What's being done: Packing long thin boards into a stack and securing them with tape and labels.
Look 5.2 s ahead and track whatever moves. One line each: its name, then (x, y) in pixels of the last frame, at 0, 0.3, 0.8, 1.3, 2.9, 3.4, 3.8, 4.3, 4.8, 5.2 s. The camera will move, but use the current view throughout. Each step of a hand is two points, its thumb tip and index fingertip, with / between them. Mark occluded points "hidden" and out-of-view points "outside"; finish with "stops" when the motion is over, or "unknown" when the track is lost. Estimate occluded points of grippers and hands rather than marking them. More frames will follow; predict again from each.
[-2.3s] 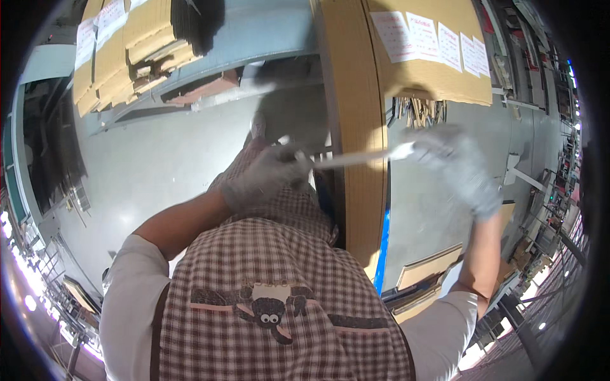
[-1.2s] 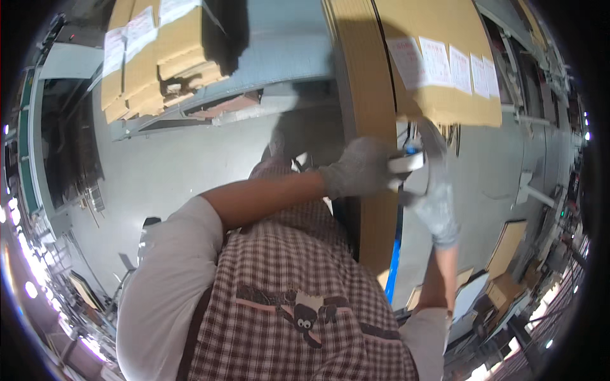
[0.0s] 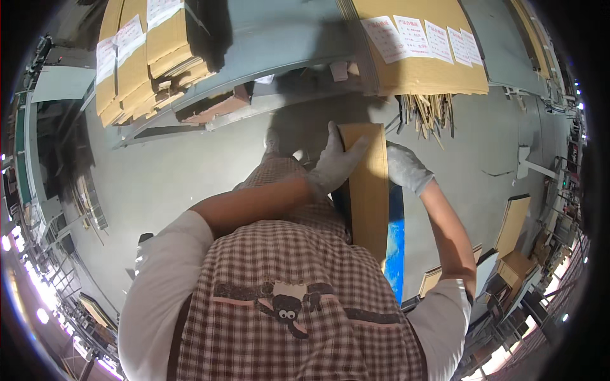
bundle of long thin tan boards: (370, 219) (372, 220) (372, 220) (372, 227) (332, 274) (285, 272) (271, 229) (163, 277) outside outside
roll of white tape: (389, 154) (386, 161) (340, 153) (314, 149) (325, 315) (309, 304) (289, 290) (250, 259) (329, 201) (371, 168)
left hand: (365, 144)/(327, 129) (369, 172)/(358, 136) (348, 151)/(348, 150) (324, 156)/(317, 157) (306, 307)/(339, 303) (263, 284)/(285, 241) (248, 233)/(247, 185) (151, 225)/(163, 201) (239, 35)/(223, 12) (242, 139)/(244, 115)
right hand: (386, 160)/(377, 154) (394, 190)/(374, 165) (367, 144)/(360, 139) (352, 162)/(372, 153) outside/(350, 369) (284, 280)/(319, 248) (281, 240)/(292, 210) (288, 289)/(247, 238) (303, 159)/(314, 105) (247, 21)/(253, 9)

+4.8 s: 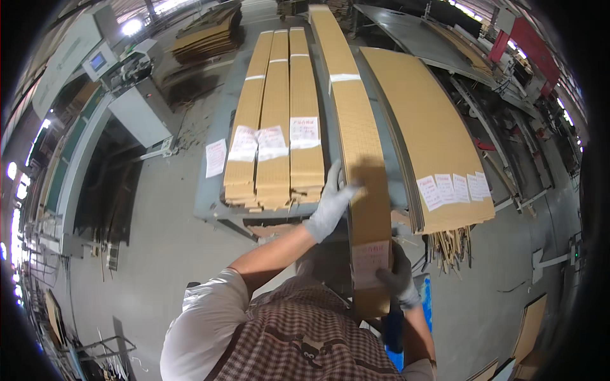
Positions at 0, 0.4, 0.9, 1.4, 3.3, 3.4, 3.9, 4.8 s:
bundle of long thin tan boards: (360, 143) (329, 106) (346, 140) stops
bundle of long thin tan boards: (402, 124) (402, 124) (402, 124) (403, 131) (426, 191) (426, 190) (425, 204) (430, 248)
roll of white tape: (392, 298) (413, 282) (431, 268) hidden (389, 264) (422, 259) (431, 259) (442, 253)
left hand: (359, 186)/(342, 162) (320, 257)/(326, 240) (371, 240)/(374, 231) (415, 200)/(388, 197) (396, 269)/(397, 267) (420, 264)/(422, 260) (433, 267)/(438, 242) (428, 256)/(400, 243)
right hand: (376, 272)/(384, 240) (345, 171)/(346, 161) (418, 271)/(430, 261) (443, 258)/(447, 251) (417, 268)/(428, 252) (421, 268)/(429, 247) (436, 258)/(435, 255) (447, 267)/(442, 256)

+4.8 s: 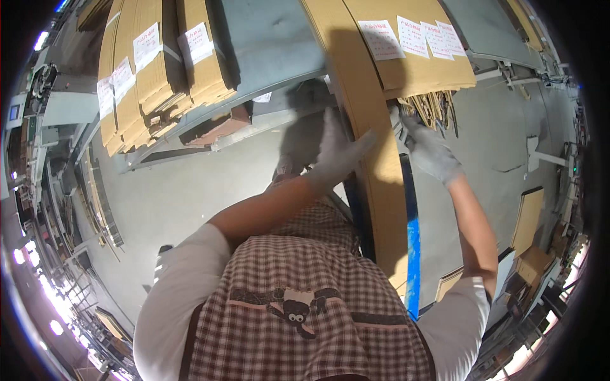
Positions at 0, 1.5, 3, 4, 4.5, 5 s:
bundle of long thin tan boards: (370, 124) (386, 209) (386, 209) (386, 209) (386, 209) (387, 236)
roll of white tape: (398, 128) hidden (425, 134) (392, 142) (393, 125) (443, 285)
left hand: (372, 134)/(333, 116) (398, 162)/(397, 129) (335, 156)/(337, 162) (395, 161)/(386, 157) (390, 158)/(393, 120) (383, 298)/(399, 290)
right hand: (408, 149)/(399, 130) (401, 150)/(393, 122) (416, 138)/(411, 132) (384, 156)/(398, 99) (391, 136)/(391, 136) (441, 297)/(443, 279)

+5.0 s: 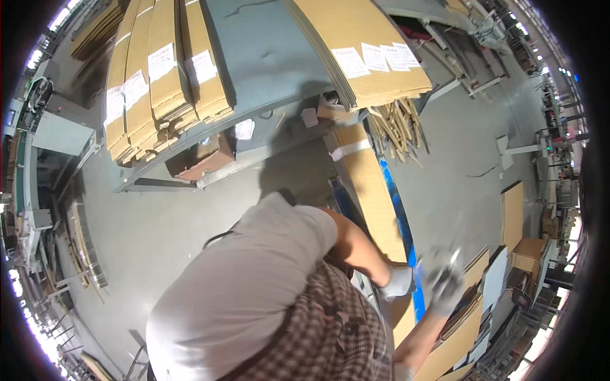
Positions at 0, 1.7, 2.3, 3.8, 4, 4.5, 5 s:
bundle of long thin tan boards: (383, 233) (203, 232) (191, 4) stops
bundle of long thin tan boards: (329, 24) (329, 24) (329, 24) (304, 19) (336, 59) (347, 48) (333, 43)
roll of white tape: (448, 262) (281, 182) hidden (376, 57) (378, 57) (401, 133) hidden
left hand: (391, 299)/(406, 288) (161, 224)/(168, 208) outside/(187, 3) (343, 86)/(326, 89) (366, 128)/(344, 124) (372, 158)/(374, 148) (361, 144)/(364, 142)
right hand: (450, 273)/(447, 258) (286, 214)/(266, 191) (220, 66)/(221, 52) (370, 72)/(368, 63) (367, 69)/(364, 59) (402, 158)/(386, 143) (374, 152)/(366, 147)

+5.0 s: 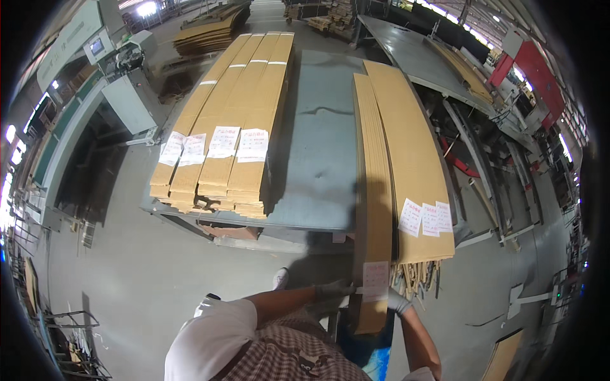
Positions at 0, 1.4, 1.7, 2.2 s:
bundle of long thin tan boards: (376, 186) (377, 208) (375, 271) (378, 281)
roll of white tape: hidden (395, 280) (397, 284) (338, 290)
left hand: (359, 289)/(363, 286) (362, 281)/(361, 275) (367, 277)/(359, 267) (346, 295)/(346, 291)
right hand: (369, 297)/(365, 289) (391, 293)/(389, 292) (381, 286)/(382, 278) (404, 300)/(400, 278)

